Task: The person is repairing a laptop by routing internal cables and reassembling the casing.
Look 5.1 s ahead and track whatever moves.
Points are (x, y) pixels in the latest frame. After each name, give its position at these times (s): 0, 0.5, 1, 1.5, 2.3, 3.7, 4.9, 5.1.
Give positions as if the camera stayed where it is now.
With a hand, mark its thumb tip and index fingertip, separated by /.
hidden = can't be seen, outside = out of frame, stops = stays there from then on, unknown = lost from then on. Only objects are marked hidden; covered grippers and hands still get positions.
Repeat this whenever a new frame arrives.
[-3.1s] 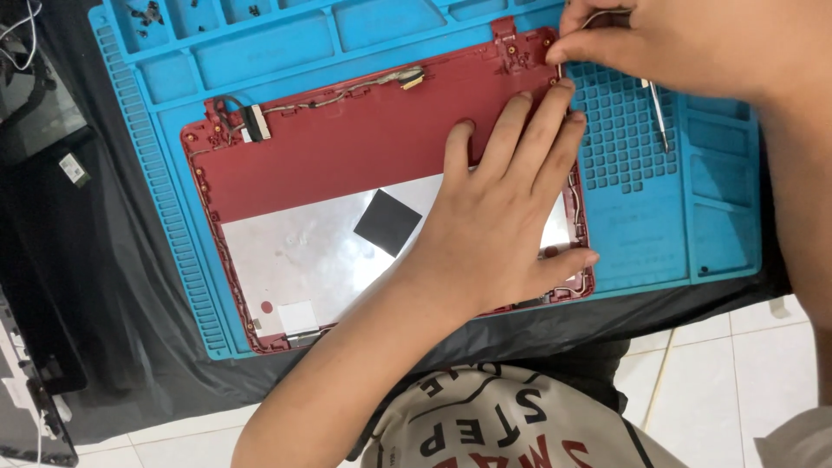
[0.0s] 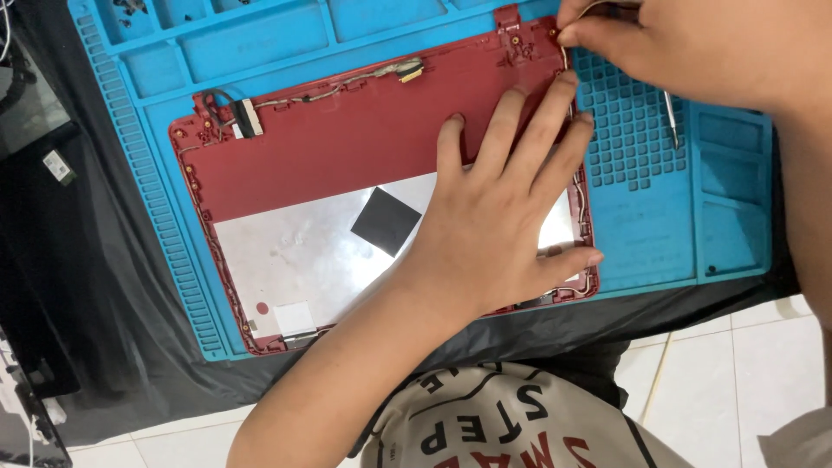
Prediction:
thin black and white antenna cable: (591, 8) (586, 13) (583, 3) (595, 2) outside outside (490, 2) (483, 9)
left hand: (596, 255)/(576, 122) (596, 252)/(575, 119) (575, 208)/(549, 86) (541, 44)/(551, 21) (541, 16)/(533, 24) (527, 26)/(528, 11) (506, 46)/(505, 39) (502, 55)/(504, 49)
right hand: (576, 33)/(578, 20) (568, 44)/(577, 23) (560, 32)/(568, 11) (559, 27)/outside (602, 4)/outside (564, 28)/outside (559, 32)/outside (557, 35)/outside

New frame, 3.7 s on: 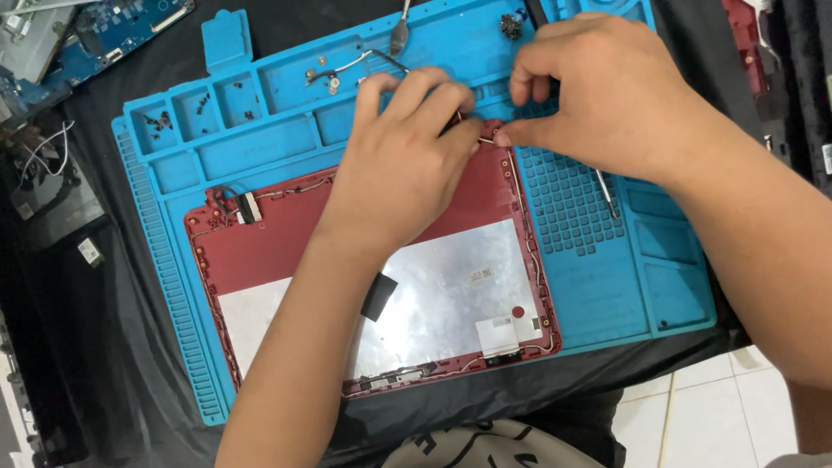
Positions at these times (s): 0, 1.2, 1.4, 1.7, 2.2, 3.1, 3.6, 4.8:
thin black and white antenna cable: (459, 116) (447, 127) (442, 131) stops
left hand: (473, 145)/(474, 135) (459, 158)/(458, 154) (457, 164)/(458, 160) (454, 174)/(452, 177) (458, 177)/(460, 173) (454, 173)/(456, 169) (458, 176)/(464, 166) (459, 176)/(461, 174)
right hand: (506, 144)/(531, 102) (503, 146)/(522, 92) (502, 149)/(520, 95) (497, 152)/(516, 94) (493, 151)/(511, 100) (495, 149)/(510, 102) (498, 147)/(511, 105) (495, 152)/(507, 116)

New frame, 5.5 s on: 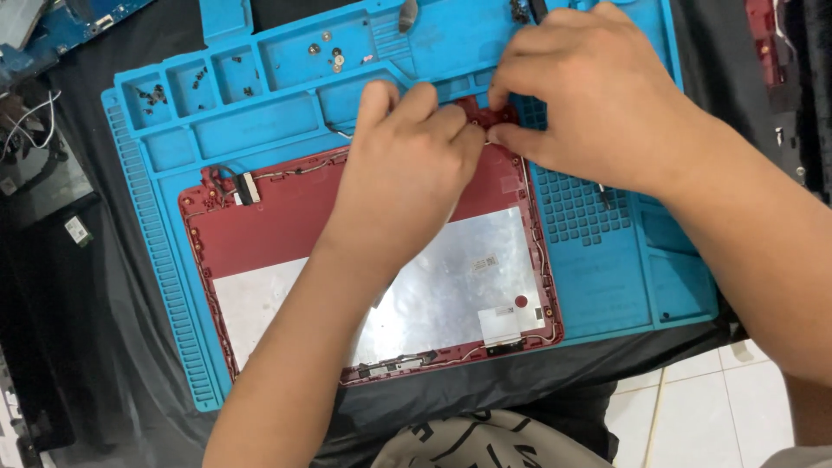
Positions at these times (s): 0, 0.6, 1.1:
left hand: (462, 149)/(459, 151) (463, 140)/(460, 138) (480, 137)/(464, 140)

